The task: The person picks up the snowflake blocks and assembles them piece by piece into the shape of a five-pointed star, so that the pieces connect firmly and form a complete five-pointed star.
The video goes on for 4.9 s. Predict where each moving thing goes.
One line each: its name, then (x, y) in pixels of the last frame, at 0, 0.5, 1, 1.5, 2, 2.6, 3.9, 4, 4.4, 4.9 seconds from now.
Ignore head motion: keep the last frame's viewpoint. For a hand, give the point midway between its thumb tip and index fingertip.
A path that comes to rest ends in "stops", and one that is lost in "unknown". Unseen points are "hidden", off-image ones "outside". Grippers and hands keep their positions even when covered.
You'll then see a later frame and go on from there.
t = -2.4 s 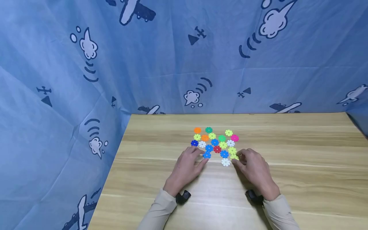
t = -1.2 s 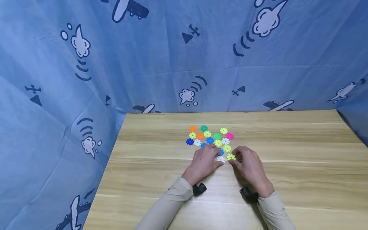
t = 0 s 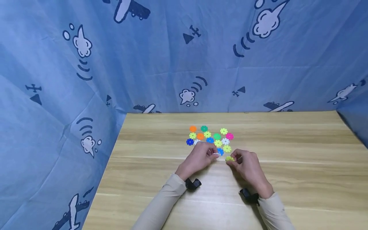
white snowflake block: (217, 154) (218, 151) (217, 151) (212, 150) (206, 144) (205, 139) (206, 142) (206, 142) (207, 143) (207, 145)
yellow snowflake block: (230, 159) (226, 153) (223, 151) (217, 152) (214, 143) (210, 140) (210, 142) stops
blue snowflake block: (220, 151) (220, 151) (220, 151) (220, 151) (220, 151) (221, 152) (214, 142) stops
left hand: (224, 157) (225, 153) (223, 152) (216, 152) (214, 146) (211, 141) (214, 143) stops
right hand: (235, 161) (230, 158) (230, 154) (222, 155) (226, 146) (227, 153) (221, 146) (221, 146) (220, 146) (220, 149)

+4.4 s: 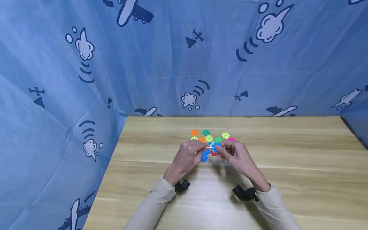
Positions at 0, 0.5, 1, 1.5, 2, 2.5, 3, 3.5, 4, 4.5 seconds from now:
white snowflake block: (209, 148) (209, 150) (210, 150) (196, 140) (176, 143) hidden hidden hidden (174, 146) (174, 146)
yellow snowflake block: (212, 146) (213, 148) (214, 148) (202, 143) (180, 147) hidden hidden hidden hidden hidden
blue snowflake block: (216, 147) (216, 149) (216, 150) (203, 139) (180, 142) stops
dark blue snowflake block: (191, 146) (191, 146) (191, 146) (191, 146) (191, 146) (191, 146) (192, 148) (191, 152) (194, 152) (204, 150)
yellow snowflake block: (229, 153) (229, 153) (229, 153) (229, 153) (229, 153) (229, 153) (229, 153) (229, 153) (224, 155) (216, 149)
left hand: (215, 147) (215, 150) (215, 151) (204, 141) (182, 141) (191, 141) (199, 152) (199, 154) (202, 154) (211, 152)
right hand: (222, 151) (222, 153) (222, 154) (228, 148) (236, 148) (236, 152) (236, 154) (236, 155) (233, 155) (223, 154)

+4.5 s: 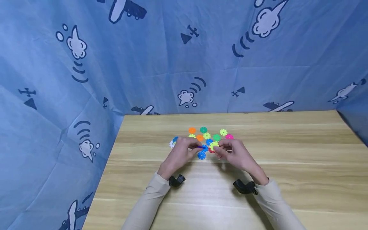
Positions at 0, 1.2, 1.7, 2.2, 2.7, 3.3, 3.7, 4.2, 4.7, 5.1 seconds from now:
dark blue snowflake block: (201, 148) (205, 149) (205, 149) (197, 141) (194, 137) (200, 141) (201, 142) (202, 144) stops
yellow snowflake block: (214, 146) (211, 149) (210, 150) (203, 139) (199, 137) (205, 141) (205, 143) hidden hidden hidden
blue snowflake block: (202, 155) (202, 155) (202, 155) (201, 155) (206, 158) (211, 142) (210, 142) (209, 143) stops
left hand: (209, 150) (212, 150) (211, 151) (204, 143) (202, 139) (207, 144) (208, 146) stops
right hand: (221, 152) (219, 152) (218, 153) (208, 152) (213, 157) (218, 144) (216, 143) (216, 145) (217, 145) (216, 148)

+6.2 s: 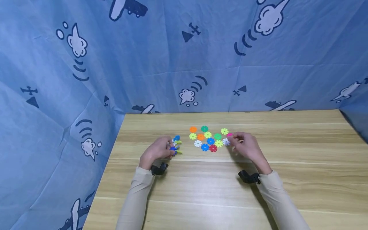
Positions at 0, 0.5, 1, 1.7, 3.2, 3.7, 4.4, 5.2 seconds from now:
blue snowflake block: (205, 147) (205, 147) (205, 147) (206, 147) (211, 143) (212, 142) (212, 141) (204, 135)
white snowflake block: (226, 142) (226, 142) (227, 147) (228, 149) (219, 144) (219, 144) (216, 143) (210, 135)
left hand: (180, 151) (182, 144) (210, 148) (210, 145) (219, 146) (219, 145) (217, 143) (211, 138)
right hand: (235, 139) (233, 142) (234, 148) (236, 150) (228, 147) (228, 148) (225, 147) (221, 150)

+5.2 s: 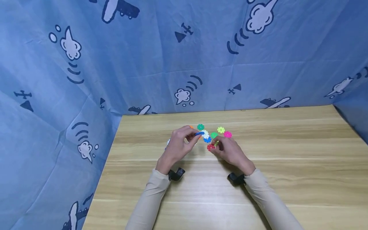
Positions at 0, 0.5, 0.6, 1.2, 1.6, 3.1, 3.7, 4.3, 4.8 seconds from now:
blue snowflake block: (200, 134) (199, 132) (199, 133) (205, 137) (205, 138) (190, 148) (181, 156) stops
white snowflake block: (205, 134) (205, 134) (205, 134) (208, 139) (208, 139) (193, 151) (186, 155) stops
red snowflake block: (211, 148) (214, 153) (214, 150) (213, 136) (212, 139) (196, 148) (186, 151) stops
left hand: (206, 137) (206, 136) (206, 136) (211, 141) (211, 141) (193, 150) (183, 150) (200, 141) (201, 142)
right hand: (218, 149) (223, 151) (223, 148) (222, 139) (222, 141) (225, 143) (222, 143) (224, 143) (225, 146)

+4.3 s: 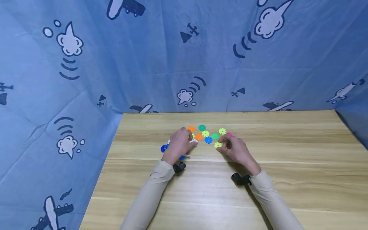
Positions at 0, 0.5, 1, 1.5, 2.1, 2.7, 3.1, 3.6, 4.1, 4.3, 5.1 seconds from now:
white snowflake block: (194, 142) (194, 142) (197, 141) (205, 139) (207, 139) (208, 142) (210, 144) (202, 133) (202, 134) (202, 134) (208, 138)
yellow snowflake block: (218, 145) (219, 148) (218, 146) (215, 143) (215, 144) (215, 146) (216, 147) (208, 135) (207, 136) (208, 136) (211, 138)
pink snowflake block: (229, 135) (229, 135) (229, 135) hidden hidden hidden hidden (229, 137) (230, 144) (230, 145) (217, 140)
left hand: (200, 143) (202, 144) (205, 142) (212, 141) (215, 141) (216, 144) (217, 145) (210, 135) (209, 135) (209, 135) (214, 141)
right hand: (224, 146) (226, 149) (227, 149) (224, 146) (223, 146) (223, 147) (224, 145) (236, 137) (237, 145) (237, 146) (226, 143)

